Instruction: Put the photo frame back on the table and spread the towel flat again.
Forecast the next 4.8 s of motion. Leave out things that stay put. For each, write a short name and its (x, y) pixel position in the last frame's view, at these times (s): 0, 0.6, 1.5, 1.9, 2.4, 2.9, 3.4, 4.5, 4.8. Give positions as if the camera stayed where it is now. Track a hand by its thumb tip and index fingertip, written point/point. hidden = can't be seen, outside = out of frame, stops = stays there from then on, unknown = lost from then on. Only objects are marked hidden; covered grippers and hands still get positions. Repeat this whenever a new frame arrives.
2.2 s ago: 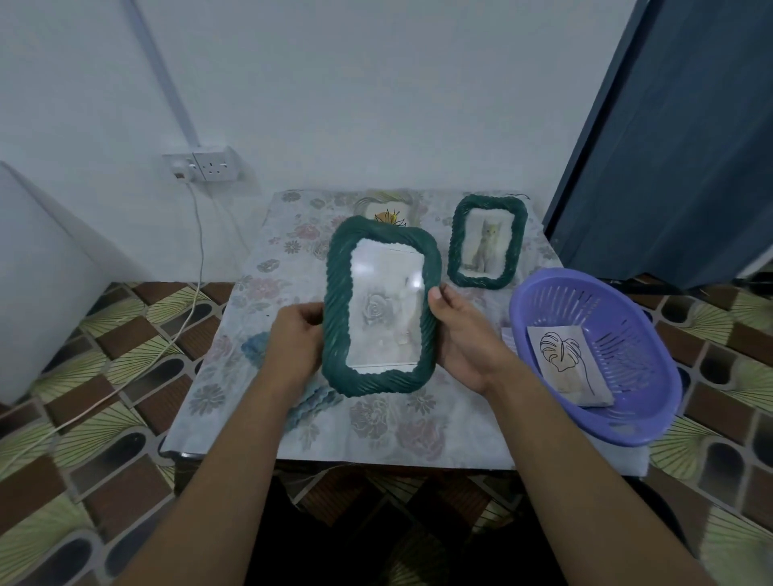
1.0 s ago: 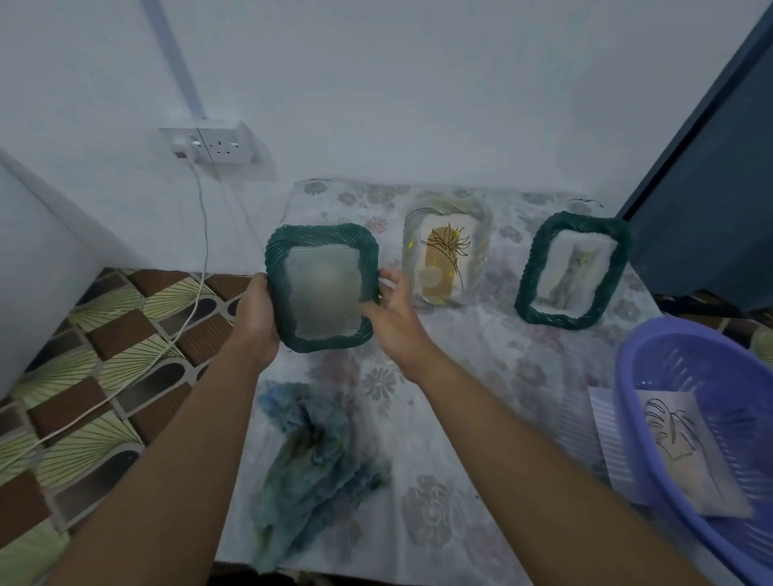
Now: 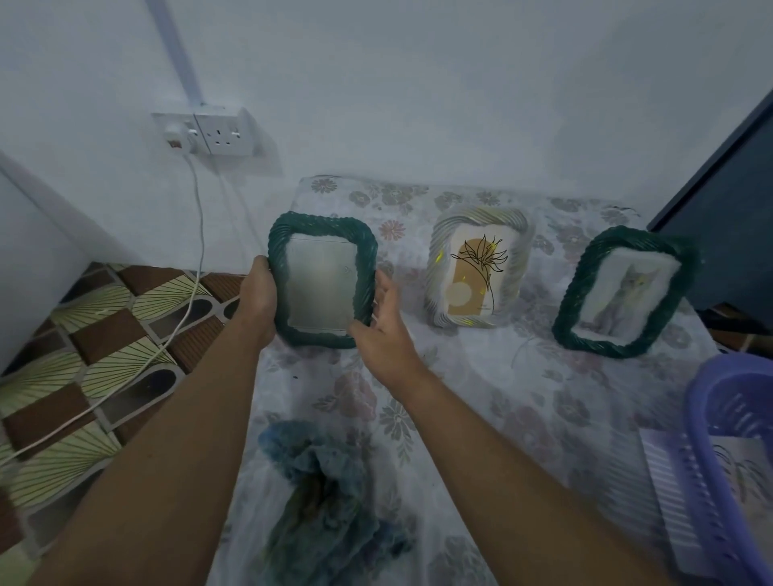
blue-green towel: (324, 505) (324, 505) (328, 508) (324, 526) (439, 545) (509, 548) (477, 569) (442, 540) (489, 508)
left hand: (268, 263)/(299, 267) (264, 261)/(293, 270) (308, 465)/(323, 423) (317, 479)/(327, 467) (435, 528)/(462, 495) (505, 525)/(498, 510) (463, 482)/(497, 455) (446, 499)/(442, 516) (381, 470)/(407, 444)
right hand: (346, 321)/(371, 272) (350, 329)/(370, 278) (349, 465)/(348, 437) (359, 514)/(361, 498) (484, 541)/(543, 533) (611, 548)/outside (646, 559)/(674, 585) outside (661, 494)/(646, 478)

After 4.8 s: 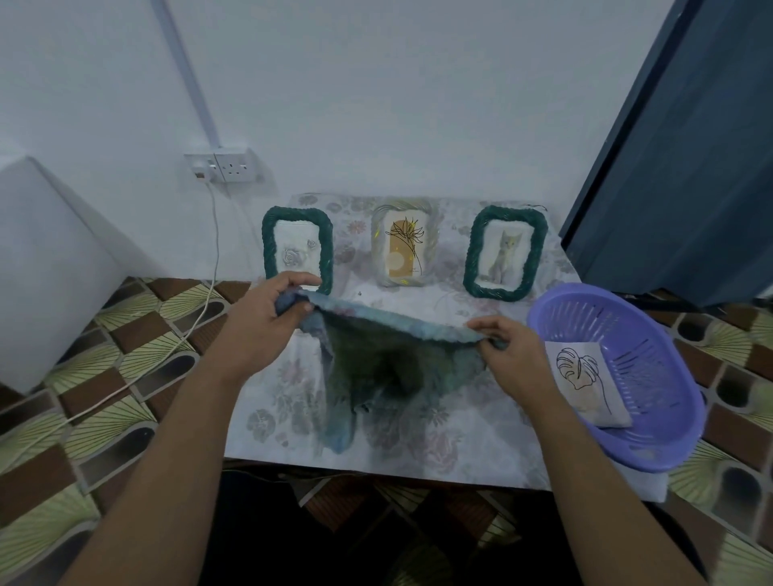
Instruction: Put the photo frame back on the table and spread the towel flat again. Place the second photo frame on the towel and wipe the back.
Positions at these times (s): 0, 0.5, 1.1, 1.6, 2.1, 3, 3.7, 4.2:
blue-green towel: (389, 360) (402, 318) (401, 301) (405, 364) (403, 387) stops
clear whitish photo frame: (405, 243) (405, 243) (405, 243) (405, 243) (405, 243) (405, 243) (406, 243) (391, 290)
orange flower print card: (403, 245) (403, 245) (403, 245) (403, 245) (403, 245) (403, 245) (406, 246) (391, 289)
left hand: (309, 301)/(320, 287) (312, 252)/(320, 251) (313, 297)/(317, 297) (317, 410)/(306, 411) (339, 413)/(318, 418) (381, 284)/(366, 267) (374, 269)/(377, 278) (361, 315)/(371, 314)
right hand: (483, 341)/(469, 327) (494, 263)/(484, 251) (488, 288)/(482, 287) (462, 397)/(481, 407) (448, 398)/(471, 425) (413, 282)/(428, 266) (425, 285)/(418, 273) (428, 319)/(436, 290)

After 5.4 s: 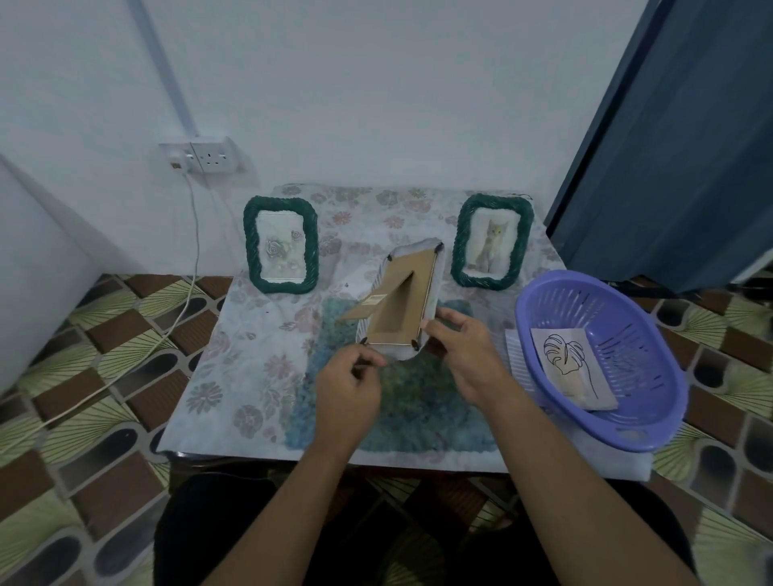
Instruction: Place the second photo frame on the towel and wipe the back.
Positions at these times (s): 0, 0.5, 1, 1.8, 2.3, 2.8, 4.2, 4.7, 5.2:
clear whitish photo frame: (401, 298) (388, 310) (395, 318) (397, 365) stops
brown cardboard frame backing: (401, 298) (388, 308) (394, 317) (397, 366) stops
left hand: (366, 366)/(383, 363) (342, 337)/(348, 316) (379, 319)/(369, 327) (383, 388)/(366, 380) (385, 390)/(357, 372) (375, 348)/(365, 336) (383, 358)/(359, 331) (382, 377)/(349, 343) (382, 378)/(351, 343)
right hand: (419, 324)/(417, 314) (428, 324)/(428, 304) (405, 324)/(432, 316) (406, 391)/(440, 365) (404, 390)/(432, 342) (407, 389)/(421, 343) (406, 389)/(421, 343) (406, 390)/(420, 339) (427, 330)/(431, 336)

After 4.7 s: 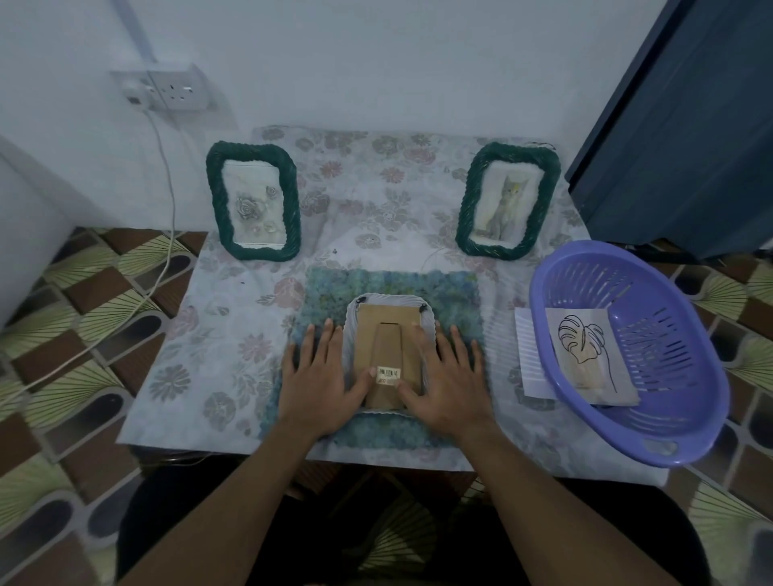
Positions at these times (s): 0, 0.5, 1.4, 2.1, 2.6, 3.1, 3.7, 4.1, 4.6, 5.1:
left hand: (372, 366)/(336, 323) (372, 365)/(337, 322) (372, 365)/(338, 325) (371, 366)/(333, 320) (357, 405)/(355, 380) (355, 412)/(353, 394) (360, 391)/(353, 359) (369, 381)/(358, 340) stops
right hand: (399, 380)/(417, 321) (425, 310)/(430, 315) (427, 313)/(435, 306) (399, 381)/(402, 340) (397, 381)/(402, 342) (397, 383)/(402, 341) (397, 383)/(402, 341) (397, 384)/(401, 342) (414, 390)/(449, 337) (417, 392)/(434, 356)

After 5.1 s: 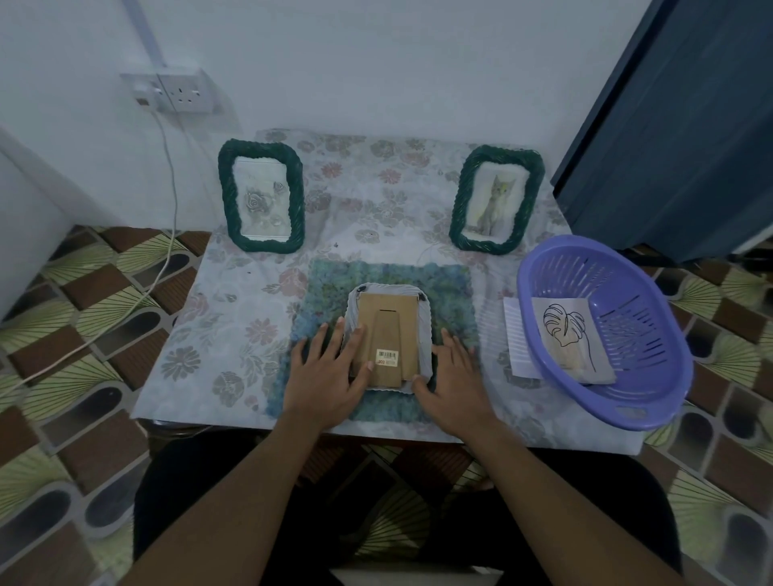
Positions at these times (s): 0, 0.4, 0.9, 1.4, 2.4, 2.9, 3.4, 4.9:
brown cardboard frame backing: (388, 338) (388, 338) (388, 338) (388, 338) (377, 324) (304, 311) (260, 335) (260, 337)
left hand: (369, 361)/(358, 323) (369, 360)/(358, 323) (369, 360)/(357, 325) (368, 360)/(355, 332) (359, 350)/(354, 331) (289, 326)/(277, 325) (247, 348)/(233, 346) (384, 348)/(352, 337)
right hand: (415, 370)/(430, 340) (420, 362)/(431, 341) (424, 366)/(436, 338) (411, 348)/(412, 343) (392, 326)/(393, 338) (322, 321)/(323, 318) (272, 364)/(269, 362) (414, 355)/(424, 329)

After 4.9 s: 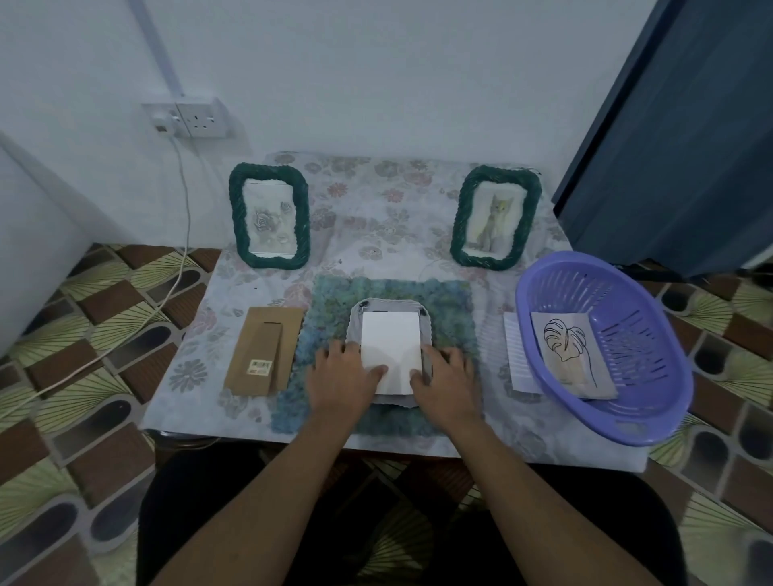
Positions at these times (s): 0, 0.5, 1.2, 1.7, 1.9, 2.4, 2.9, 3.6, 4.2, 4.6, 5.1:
orange flower print card: (391, 350) (391, 350) (399, 346) (463, 320) (490, 332) (530, 347) (534, 339) hidden hidden hidden hidden
monstera leaf print card: (574, 354) (574, 354) (574, 354) (574, 354) (574, 354) (574, 354) (574, 354) (574, 354) (567, 338) (566, 338) (535, 293)
left hand: (385, 362)/(354, 351) (386, 364)/(358, 341) (371, 346)/(368, 334) (424, 317)/(422, 304) (452, 328)/(448, 315) (493, 350)/(486, 347) (510, 360)/(516, 351) (501, 325)/(508, 338) (525, 340)/(519, 347) (524, 341)/(519, 348) (475, 328)/(488, 326)
right hand: (415, 369)/(425, 344) (411, 371)/(424, 344) (413, 368)/(424, 345) (501, 336)/(493, 306) (522, 343)/(532, 306) (550, 335)/(548, 321) (536, 330)/(542, 307) (556, 332)/(540, 324) (548, 359)/(555, 361) (555, 357)/(561, 361) (531, 309)/(541, 320)

